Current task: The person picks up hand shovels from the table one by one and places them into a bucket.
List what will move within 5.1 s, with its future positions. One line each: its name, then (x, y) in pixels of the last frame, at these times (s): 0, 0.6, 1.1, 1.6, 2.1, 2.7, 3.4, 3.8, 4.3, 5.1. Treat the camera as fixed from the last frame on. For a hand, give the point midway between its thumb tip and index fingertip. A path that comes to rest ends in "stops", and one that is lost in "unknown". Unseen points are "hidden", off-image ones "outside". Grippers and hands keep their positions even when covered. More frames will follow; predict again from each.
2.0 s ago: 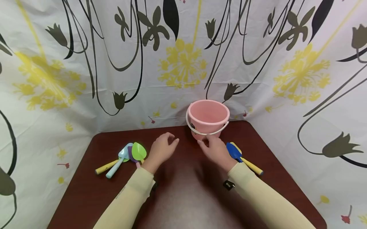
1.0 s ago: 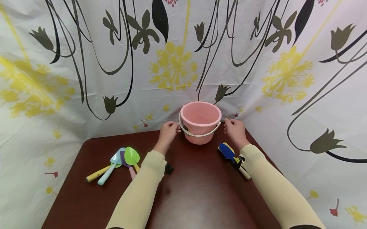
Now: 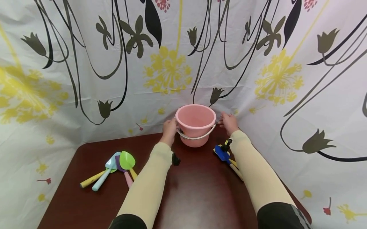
pink plastic bucket: (196, 125) (196, 125) (196, 127) (192, 128) (184, 133) (175, 141) (169, 145) stops
left hand: (180, 121) (182, 120) (182, 120) (177, 120) (167, 125) (156, 134) (151, 138) (150, 138) (150, 136) (150, 135)
right hand: (224, 113) (218, 112) (216, 113) (213, 115) (207, 122) (198, 130) (193, 133) stops

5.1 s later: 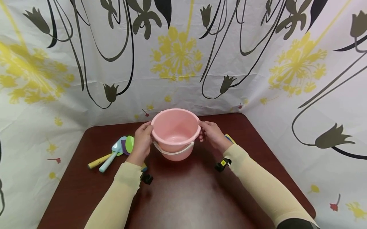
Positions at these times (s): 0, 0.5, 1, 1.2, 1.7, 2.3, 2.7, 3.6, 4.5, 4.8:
blue shovel with wooden handle: (227, 137) (227, 137) (227, 137) (227, 137) (227, 137) (227, 137) (227, 137) (223, 147) stops
right hand: (202, 125) (213, 128) (225, 136) (230, 140) (235, 148) (239, 153) (241, 154) (240, 154) stops

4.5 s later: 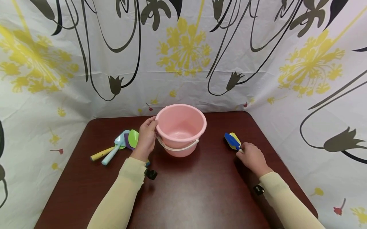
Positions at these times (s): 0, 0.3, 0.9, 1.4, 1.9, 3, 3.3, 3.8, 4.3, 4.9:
blue shovel with wooden handle: (238, 148) (238, 148) (237, 144) (235, 137) (231, 132) (218, 127) (213, 128) (209, 128) (204, 125) (196, 124)
right hand: (244, 152) (243, 151) (243, 147) (240, 140) (235, 136) (224, 132) (220, 132) (216, 132) (211, 128) (203, 126)

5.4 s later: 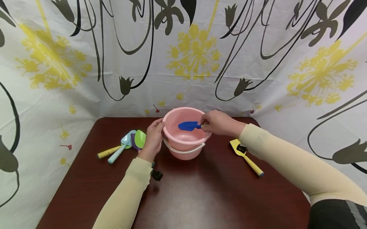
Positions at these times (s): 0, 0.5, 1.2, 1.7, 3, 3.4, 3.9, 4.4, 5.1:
blue shovel with wooden handle: (198, 127) (192, 129) (189, 132) (188, 135) (188, 139) stops
right hand: (205, 128) (199, 130) (195, 132) (193, 135) (194, 140) (194, 139) (195, 131) (207, 122) (233, 137)

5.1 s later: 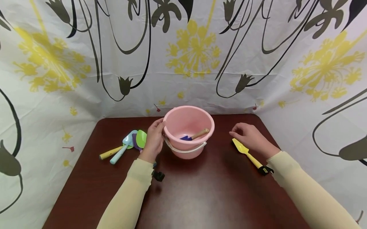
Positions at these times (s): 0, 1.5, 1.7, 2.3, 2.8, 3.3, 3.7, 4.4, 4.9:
yellow shovel: (248, 155) (248, 154) (248, 155) (248, 154) (248, 154) (249, 148) (246, 134) (239, 129) (232, 128)
right hand: (234, 135) (253, 160) (253, 160) (254, 159) (254, 158) (254, 151) (253, 139) (246, 135) (240, 132)

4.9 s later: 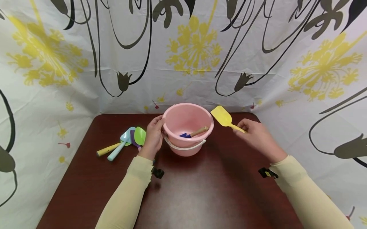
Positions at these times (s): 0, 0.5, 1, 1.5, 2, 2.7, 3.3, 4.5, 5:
yellow shovel: (232, 126) (221, 123) (209, 124) (202, 122) (195, 124) (188, 125) (183, 128) (186, 131) (184, 134)
right hand: (239, 131) (229, 129) (214, 128) (209, 127) (205, 126) (198, 124) (194, 126) (190, 131) (189, 134)

